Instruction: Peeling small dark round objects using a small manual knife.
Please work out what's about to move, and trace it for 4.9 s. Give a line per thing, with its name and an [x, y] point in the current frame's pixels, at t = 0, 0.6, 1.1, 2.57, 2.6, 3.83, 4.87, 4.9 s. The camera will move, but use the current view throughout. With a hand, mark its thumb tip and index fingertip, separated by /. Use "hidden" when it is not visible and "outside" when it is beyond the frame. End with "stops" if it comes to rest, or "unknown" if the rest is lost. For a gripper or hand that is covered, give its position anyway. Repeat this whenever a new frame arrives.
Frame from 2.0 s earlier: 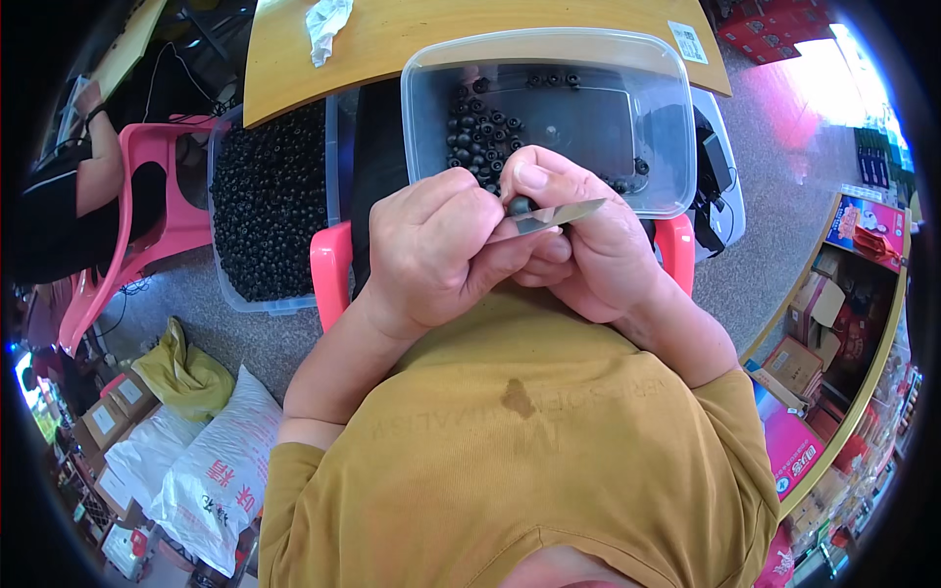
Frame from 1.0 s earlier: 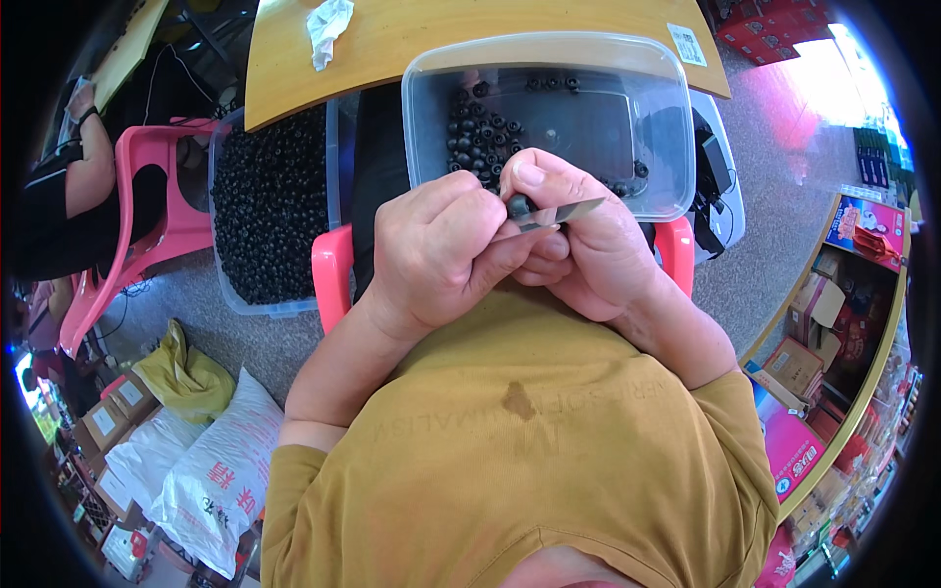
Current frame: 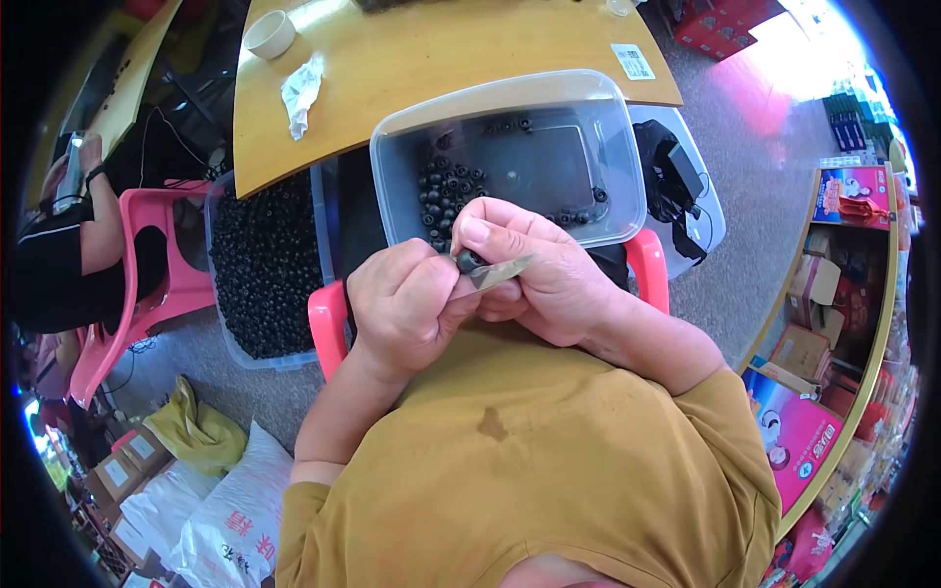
small folding knife with pale handle: [456, 288] [457, 286] [442, 274] [447, 319] [445, 319] [449, 306] [461, 302] [462, 304]
small dark round bead: [469, 262] [476, 228] [503, 91] hidden hidden hidden hidden hidden
small dark round bead: hidden hidden hidden [504, 262] [507, 263] [474, 287] [469, 254] [465, 239]
left hand: [493, 278]/[442, 290] [490, 276]/[448, 287] [467, 258]/[434, 279] [495, 305]/[448, 324] [492, 303]/[446, 321] [507, 308]/[444, 299] [494, 293]/[445, 295] [492, 298]/[445, 300]
right hand: [475, 217]/[469, 249] [485, 194]/[474, 219] [523, 63]/[516, 91] [533, 226]/[456, 228] [534, 222]/[456, 230] [486, 231]/[478, 268] [470, 206]/[468, 238] [468, 182]/[468, 215]

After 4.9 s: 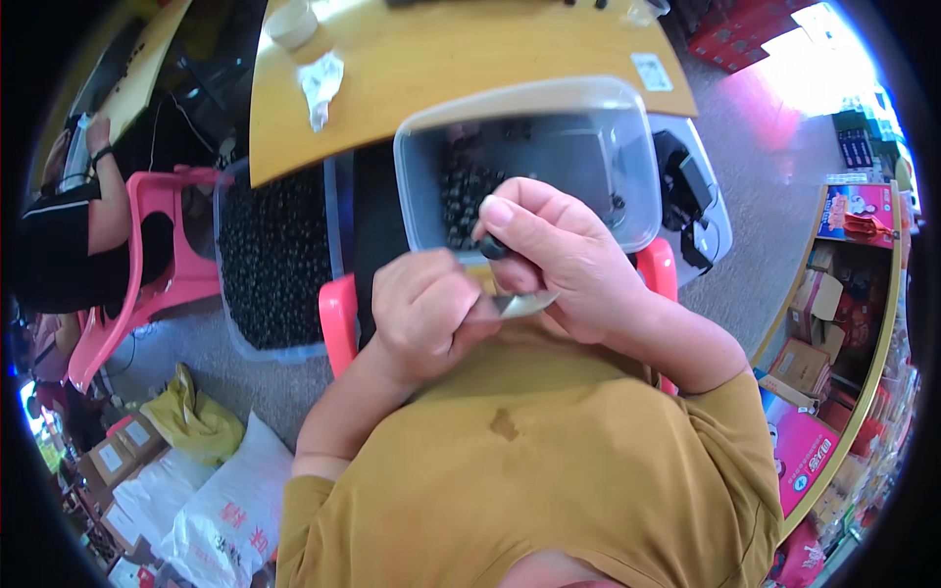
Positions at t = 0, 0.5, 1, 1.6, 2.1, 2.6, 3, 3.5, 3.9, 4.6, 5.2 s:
small folding knife with pale handle: [485, 309] [469, 301] [398, 200] [432, 185] hidden hidden hidden [367, 238] [357, 228] [403, 237] [423, 172]
clear shallow plastic tub: [526, 171] [526, 171] [526, 171] [568, 190] [550, 182] [538, 184] [550, 194] [561, 193] [562, 191] [568, 208] [647, 215]
left hand: [514, 304]/[468, 304] [488, 281]/[461, 301] [437, 194]/[412, 209] [491, 183]/[463, 187] [384, 221]/[386, 205] [388, 227]/[386, 211] [409, 235]/[386, 206] [374, 232]/[363, 199] [357, 221]/[355, 199] [445, 228]/[417, 191] [481, 188]/[467, 123]
right hand: [501, 189]/[498, 221] outside [527, 146]/[530, 124] [560, 168]/[577, 116] [538, 200]/[538, 147] [504, 234]/[507, 214] [514, 237]/[515, 216] [512, 226]/[513, 208] [510, 221]/[515, 205] [497, 244]/[500, 222] [593, 169]/[598, 144]

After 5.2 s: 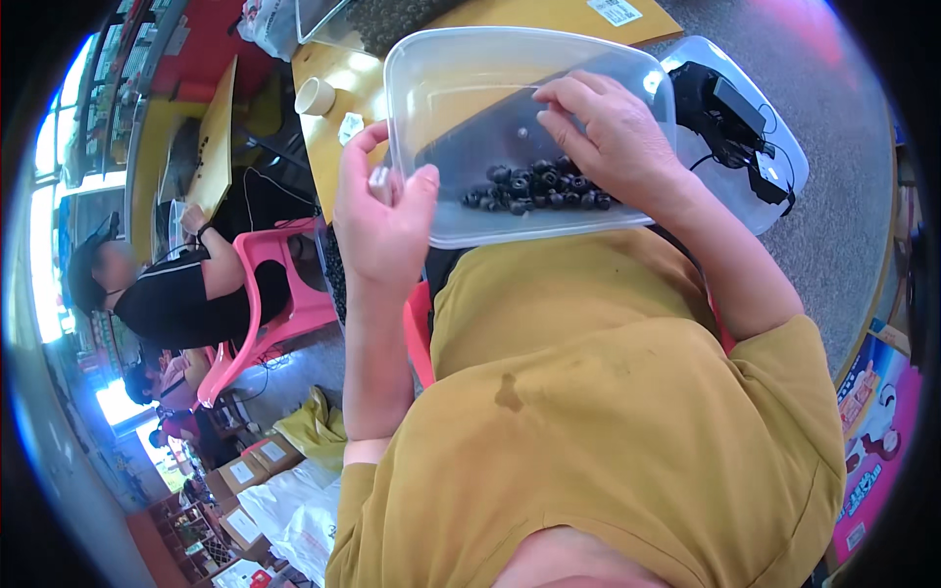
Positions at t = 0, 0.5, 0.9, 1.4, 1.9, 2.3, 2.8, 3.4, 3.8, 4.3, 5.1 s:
small folding knife with pale handle: [382, 179] [395, 193] [394, 225] [401, 230] [408, 220] [347, 228] [397, 213] [470, 225] [489, 245] [490, 273] [485, 248]
clear shallow plastic tub: [526, 138] [538, 149] [516, 158] [517, 157] [514, 147] [525, 142] stops
small dark round bead: hidden hidden hidden hidden [493, 144] [483, 175] [499, 172] [501, 205] [495, 221] [493, 242] [491, 226]
left hand: [433, 174]/[402, 134] [434, 184]/[410, 147] [428, 210]/[401, 176] [432, 216]/[407, 184] [431, 204]/[416, 186] [338, 221]/[339, 198] [399, 214]/[414, 177] [522, 223]/[481, 216] [520, 234]/[482, 237] [524, 254]/[476, 259] [509, 235]/[479, 247]
right hand: [550, 121]/[550, 97] [510, 227]/[497, 211] [576, 153]/[575, 136] [576, 156]/[579, 145] [498, 122]/[480, 153] [497, 135]/[450, 165] [510, 125]/[472, 159] [495, 159]/[496, 194] [489, 177]/[489, 214] [479, 190]/[486, 232] [481, 186]/[487, 218]

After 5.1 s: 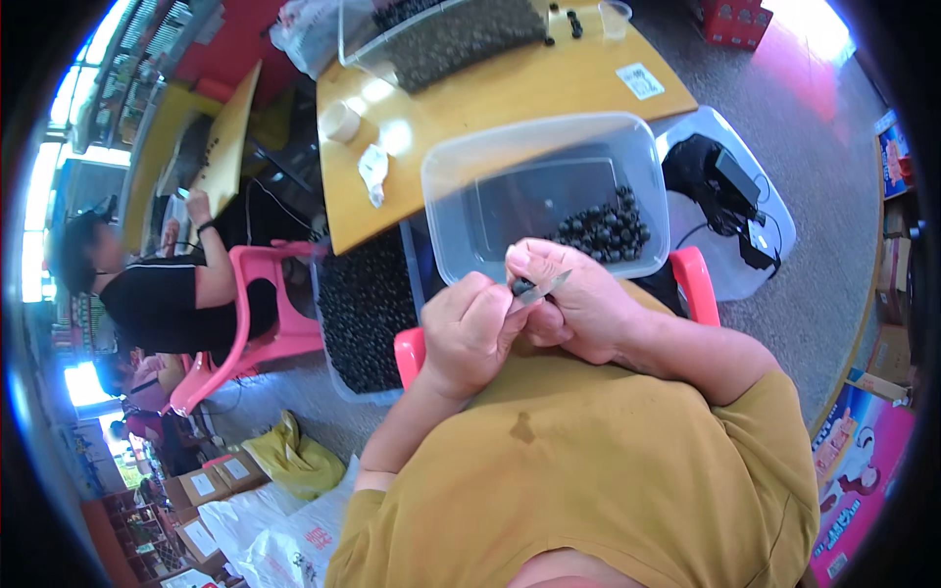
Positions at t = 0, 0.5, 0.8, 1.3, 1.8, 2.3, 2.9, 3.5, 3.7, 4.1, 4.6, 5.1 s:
small folding knife with pale handle: [512, 307] [505, 278] [518, 319] [516, 329] [478, 217] [404, 71] [463, 226] [518, 263] [521, 268] [524, 264] [528, 300] [529, 299]
small dark round bead: hidden hidden hidden hidden hidden hidden hidden [568, 240] [558, 250] [548, 258] [540, 275] [541, 277]
left hand: [535, 298]/[506, 305] [531, 276]/[514, 281] [547, 308]/[505, 316] [548, 317]/[503, 318] [511, 215]/[503, 218] [418, 27]/[421, 35] [471, 218]/[487, 216] [558, 262]/[534, 261] [573, 270]/[539, 257] [565, 274]/[530, 260] [549, 282]/[525, 291] [560, 288]/[524, 292]
right hand: [517, 250]/[518, 280] [528, 244]/[522, 263] [523, 243]/[509, 264] [519, 260]/[505, 278] [527, 228]/[516, 238] [563, 257]/[570, 241] [544, 219]/[552, 207] [565, 188]/[565, 237] [558, 199]/[560, 244] [545, 215]/[544, 247] [539, 227]/[544, 259] [541, 234]/[546, 263]

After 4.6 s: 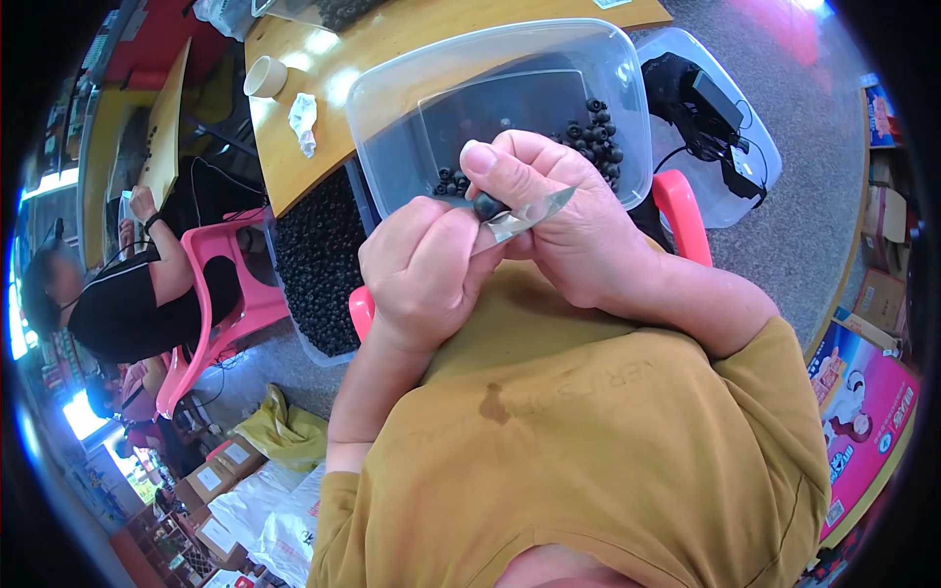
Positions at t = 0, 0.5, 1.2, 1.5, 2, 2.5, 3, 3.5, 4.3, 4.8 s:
small folding knife with pale handle: [479, 238] [480, 236] [461, 198] [374, 63] [289, 51] [308, 200] [408, 158] [453, 205] [454, 239] [411, 205]
small dark round bead: [490, 206] [490, 208] [479, 192] [401, 46] hidden hidden hidden hidden hidden hidden
small dark round bead: hidden hidden hidden hidden hidden hidden [484, 146] [478, 183] [482, 176] [485, 173]
left hand: [505, 213]/[474, 228] [519, 220]/[473, 229] [506, 193]/[474, 192] [373, 24]/[395, 52] [280, 14]/[314, 15] [292, 173]/[317, 168] [419, 168]/[432, 178] [501, 191]/[463, 201] [519, 248]/[434, 212] [422, 215]/[438, 216]
right hand: [481, 144]/[493, 185] [484, 152]/[496, 189] [493, 137]/[493, 169] [476, 157]/[470, 158] [479, 179]/[490, 162] [487, 201]/[485, 187] [495, 104]/[459, 142] [492, 133]/[463, 175] [471, 160]/[471, 202] [494, 127]/[482, 166]

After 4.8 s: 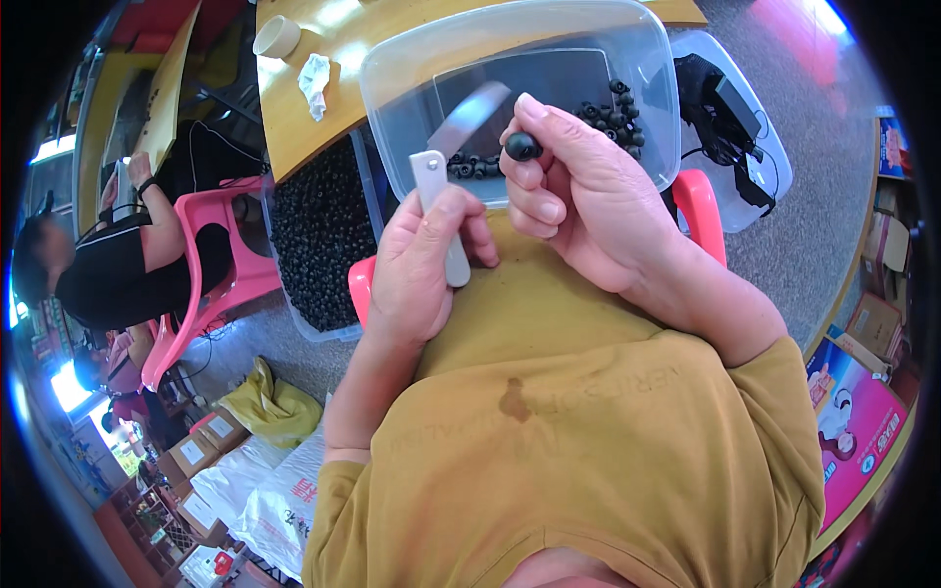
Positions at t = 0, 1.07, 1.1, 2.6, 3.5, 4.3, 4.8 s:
small folding knife with pale handle: [432, 173] [476, 158] [465, 152] [494, 185] [497, 238] [480, 213] [477, 212]
small dark round bead: [522, 146] [523, 141] [522, 140] [517, 173] [514, 204] hidden hidden
left hand: [444, 186]/[461, 188] [488, 197]/[501, 178] [482, 185]/[491, 167] [536, 192]/[494, 199] [536, 222]/[489, 232] [529, 209]/[473, 224] [525, 207]/[475, 222]
right hand: [537, 99]/[521, 138] [526, 103]/[515, 125] [527, 103]/[515, 125] [522, 118]/[512, 149] [510, 141]/[497, 164] [503, 149]/[496, 173] [496, 152]/[495, 179]

